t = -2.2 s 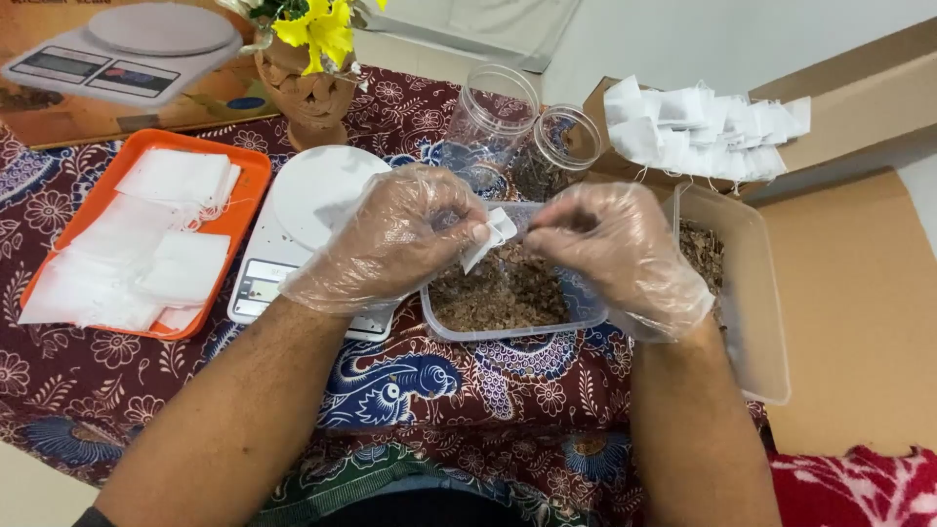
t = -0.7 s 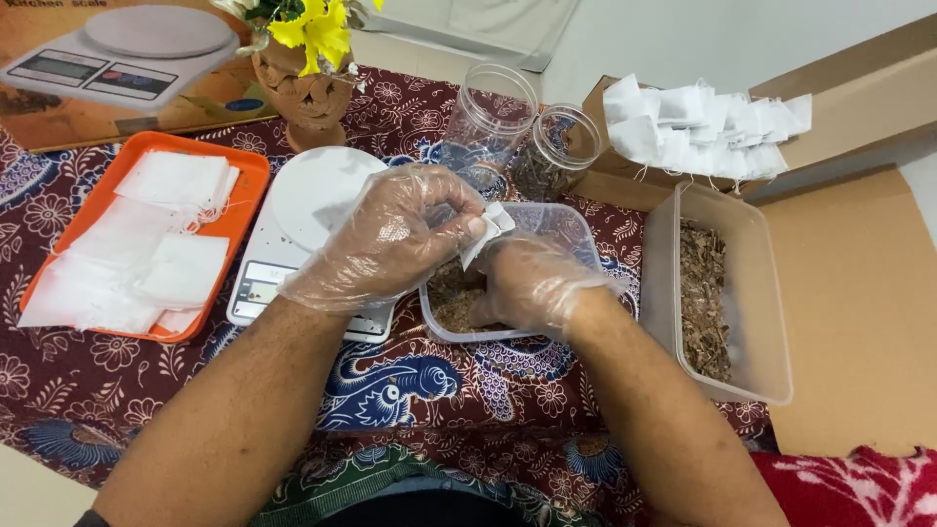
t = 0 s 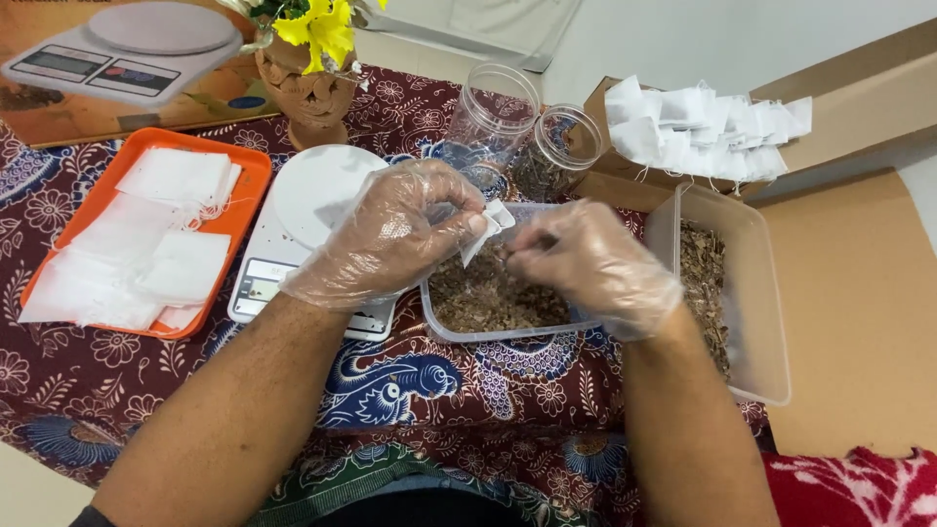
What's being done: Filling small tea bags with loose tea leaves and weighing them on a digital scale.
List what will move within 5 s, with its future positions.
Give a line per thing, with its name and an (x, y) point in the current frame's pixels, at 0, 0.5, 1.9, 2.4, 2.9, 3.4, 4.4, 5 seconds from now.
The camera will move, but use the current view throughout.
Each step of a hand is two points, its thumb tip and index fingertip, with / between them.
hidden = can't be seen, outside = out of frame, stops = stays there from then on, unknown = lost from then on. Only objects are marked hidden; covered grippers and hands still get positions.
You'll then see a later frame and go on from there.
white drawstring tea bag: (486, 231) (484, 240) (480, 237) (502, 221) (502, 224) (474, 209) (336, 201) (333, 200)
left hand: (485, 218)/(485, 208) (495, 217)/(483, 215) (498, 219)/(483, 200) (515, 239)/(501, 221) (503, 214)/(497, 215) (482, 182)/(476, 198) (353, 186)/(343, 178) (244, 119)/(234, 113)
right hand: (509, 266)/(501, 261) (500, 206)/(506, 196) (499, 235)/(487, 245) (511, 220)/(503, 222) (505, 217)/(517, 231) (499, 207)/(494, 200) (510, 282)/(503, 269) (516, 290)/(512, 270)

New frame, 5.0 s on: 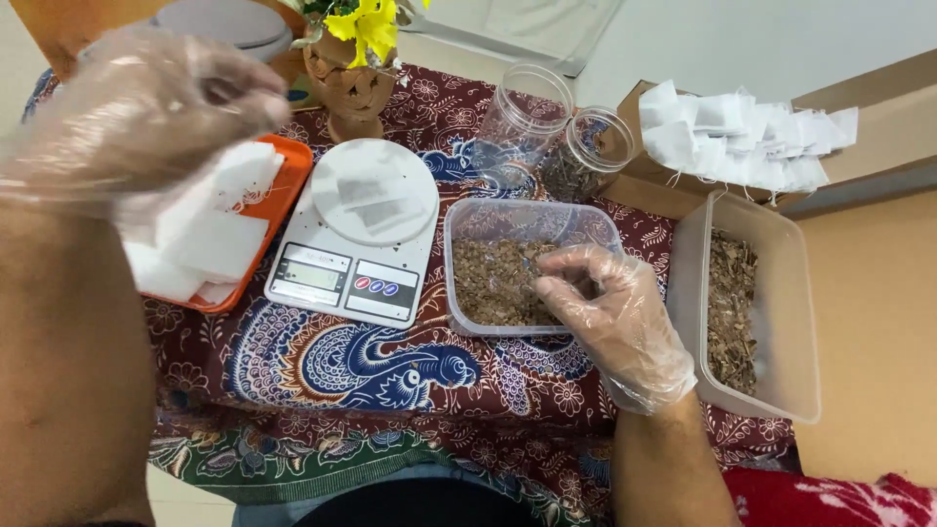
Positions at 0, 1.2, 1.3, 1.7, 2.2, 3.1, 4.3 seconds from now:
white drawstring tea bag: (223, 244) (231, 253) (231, 253) (232, 252) (238, 212) (565, 167) (546, 198)
left hand: (291, 107)/(282, 102) (241, 244)/(236, 233) (244, 244)/(233, 240) (244, 221)/(235, 227) (241, 150)/(235, 166) (529, 132)/(533, 139) (559, 210)/(548, 211)
right hand: (539, 284)/(536, 265) (541, 286)/(538, 269) (542, 285)/(538, 268) (539, 286)/(537, 272) (540, 286)/(537, 269) (556, 199)/(553, 219) (534, 215)/(545, 250)

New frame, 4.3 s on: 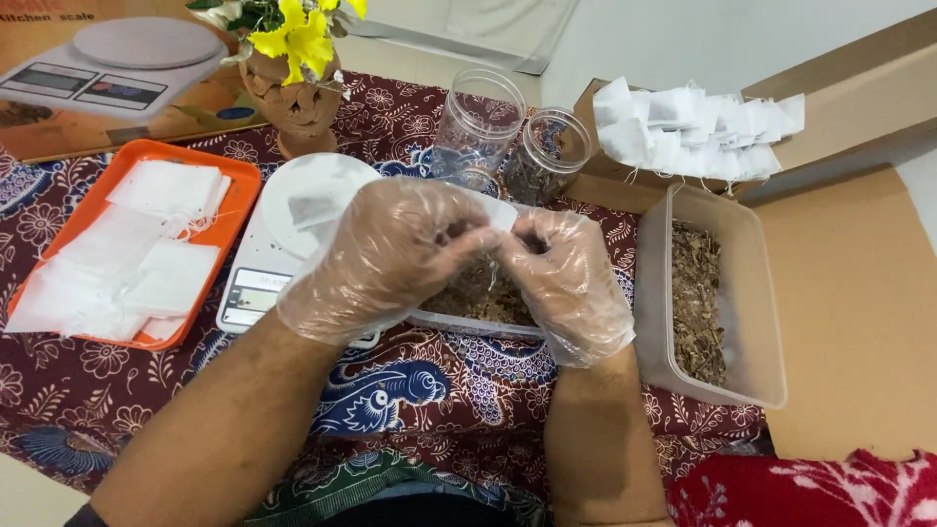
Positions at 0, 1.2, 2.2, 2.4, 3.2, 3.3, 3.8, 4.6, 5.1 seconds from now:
left hand: (504, 223)/(493, 225) (503, 231)/(494, 232) (493, 240)/(492, 245) (496, 233)/(492, 237) (495, 237)/(495, 230) (496, 239)/(494, 235) (506, 236)/(493, 247) (492, 232)/(481, 254) (480, 230)/(472, 254)

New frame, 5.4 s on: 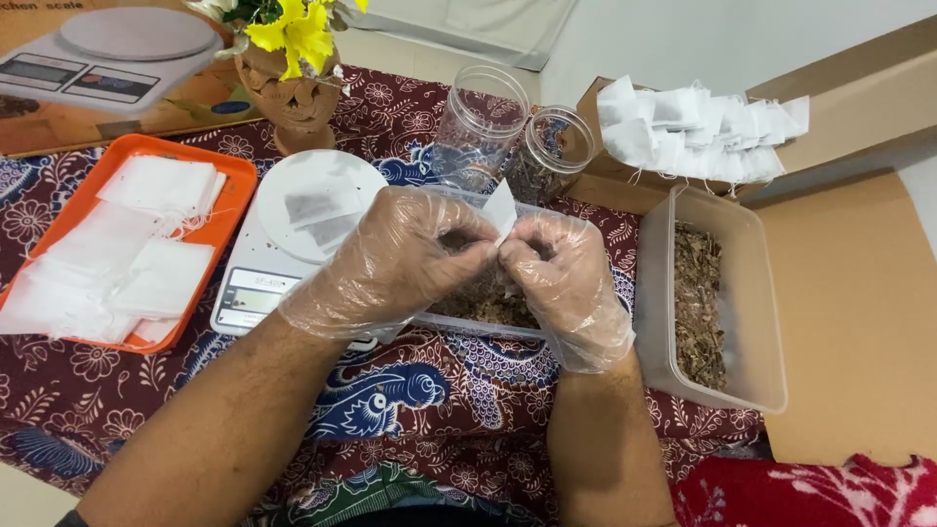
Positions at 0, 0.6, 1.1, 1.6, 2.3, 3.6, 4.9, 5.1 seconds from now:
white drawstring tea bag: (501, 212) (491, 213) (489, 214) (492, 215) (489, 234) (494, 220) (483, 254) (484, 251)
left hand: (483, 230)/(476, 255) (474, 231)/(472, 260) (448, 239)/(465, 272) (455, 233)/(468, 269) (455, 218)/(468, 240) (491, 219)/(482, 248) (504, 224)/(526, 200) (500, 227)/(512, 191)
right hand: (500, 245)/(498, 254) (490, 244)/(487, 261) (489, 250)/(475, 255) (483, 243)/(476, 254) (477, 250)/(474, 267) (489, 235)/(484, 231) (492, 237)/(486, 228) (491, 236)/(486, 210)

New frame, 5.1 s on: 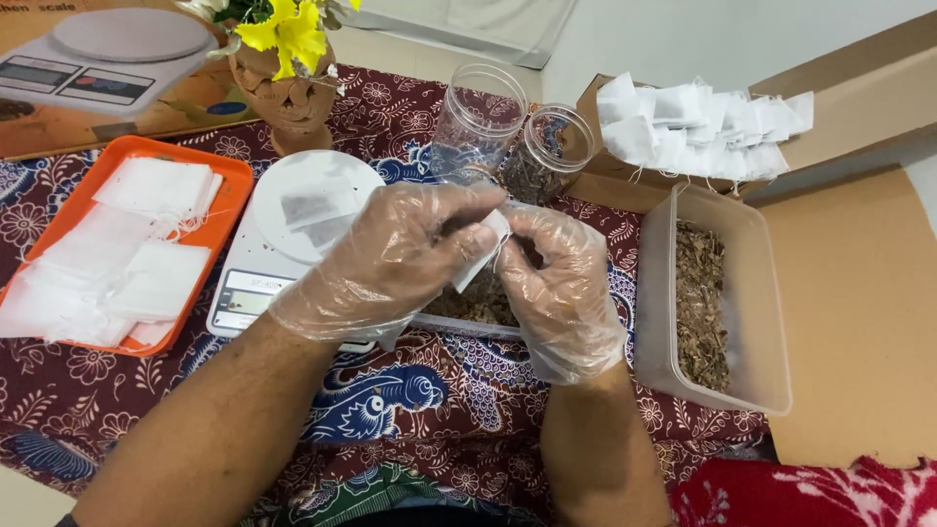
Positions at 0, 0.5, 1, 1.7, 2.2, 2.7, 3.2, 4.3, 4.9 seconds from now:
white drawstring tea bag: (482, 252) (481, 260) (480, 261) (492, 237) (489, 229) (478, 227) (478, 230) (475, 236) (469, 239)
left hand: (497, 228)/(510, 191) (490, 225)/(493, 237) (484, 230)/(488, 246) (494, 216)/(488, 237) (485, 214)/(480, 230) (471, 209)/(464, 226) (470, 212)/(458, 227) stops
right hand: (489, 236)/(483, 210) (497, 242)/(482, 231) (481, 263)/(475, 265) (459, 230)/(468, 243) (533, 243)/(516, 208) (458, 278)/(493, 286) (450, 286)/(467, 242) (500, 231)/(497, 232) (483, 214)/(481, 218)

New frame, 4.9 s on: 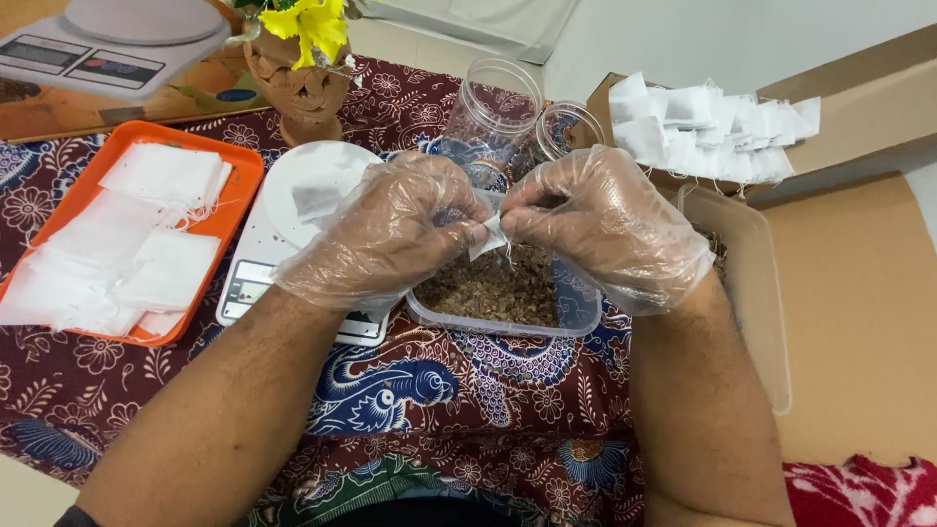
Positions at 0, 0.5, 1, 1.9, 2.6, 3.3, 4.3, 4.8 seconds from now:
white drawstring tea bag: (488, 234) (492, 226) (452, 181) (480, 227) (484, 239) (486, 230) (492, 241) (490, 223)
left hand: (494, 208)/(473, 224) (482, 217)/(480, 216) (440, 183)/(440, 173) (469, 223)/(467, 224) (482, 229)/(480, 225) (486, 218)/(484, 217) (498, 223)/(508, 230) (481, 189)/(460, 218)
right hand: (504, 210)/(501, 214) (550, 190)/(582, 191) (480, 311)/(477, 284) (508, 227)/(512, 230) (492, 216)/(496, 206) (508, 228)/(499, 221) (507, 215)/(486, 222) (524, 214)/(501, 215)

